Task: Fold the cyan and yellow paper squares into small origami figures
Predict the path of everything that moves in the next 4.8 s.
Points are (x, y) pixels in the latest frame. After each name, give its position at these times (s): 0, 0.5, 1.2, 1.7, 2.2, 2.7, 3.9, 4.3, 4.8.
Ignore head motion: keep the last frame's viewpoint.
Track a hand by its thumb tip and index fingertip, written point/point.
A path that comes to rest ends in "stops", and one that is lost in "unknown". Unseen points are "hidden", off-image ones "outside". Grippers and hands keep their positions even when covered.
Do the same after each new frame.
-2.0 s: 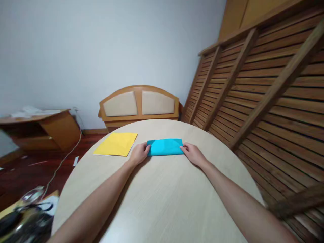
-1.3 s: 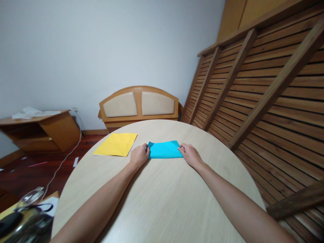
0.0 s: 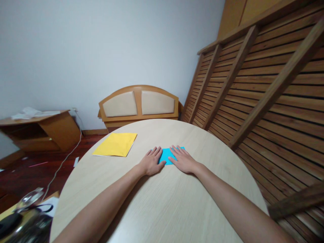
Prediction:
left hand: (166, 161)/(163, 150) (166, 161)/(163, 149) (165, 159)/(165, 150) (164, 164)/(165, 152) (164, 167)/(164, 158) (162, 163)/(158, 163) (159, 173)/(162, 165) (157, 170)/(163, 172) (155, 170)/(161, 171)
right hand: (168, 158)/(170, 148) (165, 160)/(165, 150) (167, 161)/(168, 150) (168, 163)/(166, 152) (170, 169)/(167, 155) (169, 165)/(166, 159) (170, 163)/(167, 161) (174, 159)/(171, 155) (174, 160)/(171, 155)

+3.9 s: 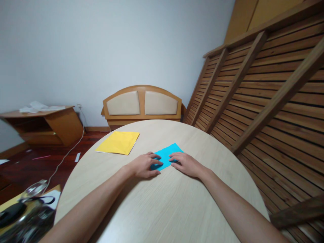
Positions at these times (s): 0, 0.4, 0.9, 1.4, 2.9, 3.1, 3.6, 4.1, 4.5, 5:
cyan paper: (166, 157) (167, 156) (167, 156) (166, 157) (162, 157) (162, 156) (162, 157) (161, 155) stops
left hand: (160, 174)/(163, 166) (159, 170)/(164, 172) (156, 170)/(163, 172) (160, 160)/(161, 155) (164, 171)/(165, 161) (164, 171)/(166, 160) (163, 173)/(166, 162) (163, 171)/(165, 163) (160, 163)/(161, 164) (160, 159)/(158, 161)
right hand: (171, 164)/(168, 162) (175, 160)/(173, 156) (176, 161)/(173, 156) (176, 163)/(173, 162) (176, 168)/(172, 165) (174, 172)/(171, 169) (172, 172)/(169, 172) (171, 164)/(171, 167) (172, 159)/(170, 162) (174, 158)/(170, 155)

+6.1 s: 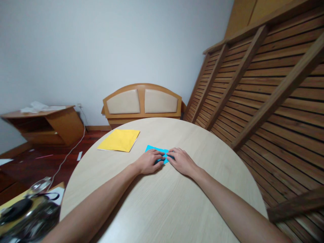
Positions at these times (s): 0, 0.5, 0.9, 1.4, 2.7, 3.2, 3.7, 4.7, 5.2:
cyan paper: (161, 155) (166, 161) (166, 160) (165, 163) (165, 153) (165, 153) (166, 153) (164, 157) (163, 158)
left hand: (164, 163)/(167, 161) (163, 166)/(168, 162) (163, 165)/(167, 156) (162, 163)/(165, 156) (163, 165)/(164, 158) (160, 152)/(159, 148) (159, 158)/(165, 157) (163, 162)/(164, 152) (165, 163)/(165, 151)
right hand: (168, 157)/(166, 156) (168, 163)/(169, 150) (166, 164)/(169, 150) (172, 161)/(167, 158) (171, 162)/(169, 162) (172, 160)/(168, 155) (176, 160)/(167, 161) (169, 166)/(163, 158) (167, 165)/(162, 156)

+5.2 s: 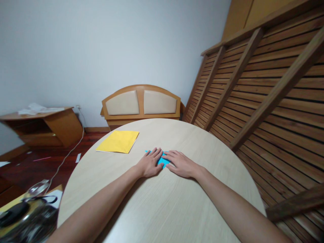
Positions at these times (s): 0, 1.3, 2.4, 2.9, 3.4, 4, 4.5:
cyan paper: (163, 159) (162, 157) (164, 157) (163, 157) (164, 157) (168, 166) (170, 166)
right hand: (166, 166)/(161, 157) (163, 164)/(161, 154) (174, 153)/(174, 145) (168, 160)/(164, 158) (170, 161)/(170, 164) (170, 172)/(164, 158) (167, 172)/(164, 155)

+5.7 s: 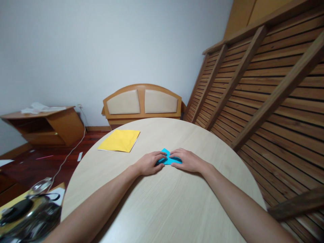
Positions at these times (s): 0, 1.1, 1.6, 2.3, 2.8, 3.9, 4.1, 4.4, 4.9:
left hand: (164, 166)/(168, 160) (163, 158)/(163, 159) (164, 158)/(164, 158) (163, 157)/(164, 156) (163, 156)/(164, 156) (156, 149)/(157, 149) (157, 149)/(157, 150) (157, 149)/(158, 149) (158, 149)/(162, 148)
right hand: (172, 164)/(168, 160) (171, 161)/(168, 158) (172, 157)/(169, 156) (169, 156)/(167, 155) (168, 157)/(168, 157) (172, 152)/(172, 136) (173, 150)/(171, 143) (172, 149)/(170, 147) (172, 150)/(170, 149)

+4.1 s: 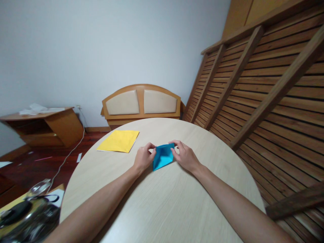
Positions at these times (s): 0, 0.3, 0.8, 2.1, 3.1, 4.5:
cyan paper: (163, 156) (163, 157) (166, 157) (166, 158) (169, 162) (165, 159)
left hand: (156, 149)/(156, 150) (156, 149)/(157, 148) (157, 149)/(161, 148) (163, 162)/(167, 159) (164, 166)/(168, 157) (153, 162)/(152, 165)
right hand: (172, 149)/(170, 143) (171, 149)/(169, 147) (171, 150)/(169, 149) (167, 163)/(166, 161) (167, 169)/(165, 152) (171, 169)/(172, 164)

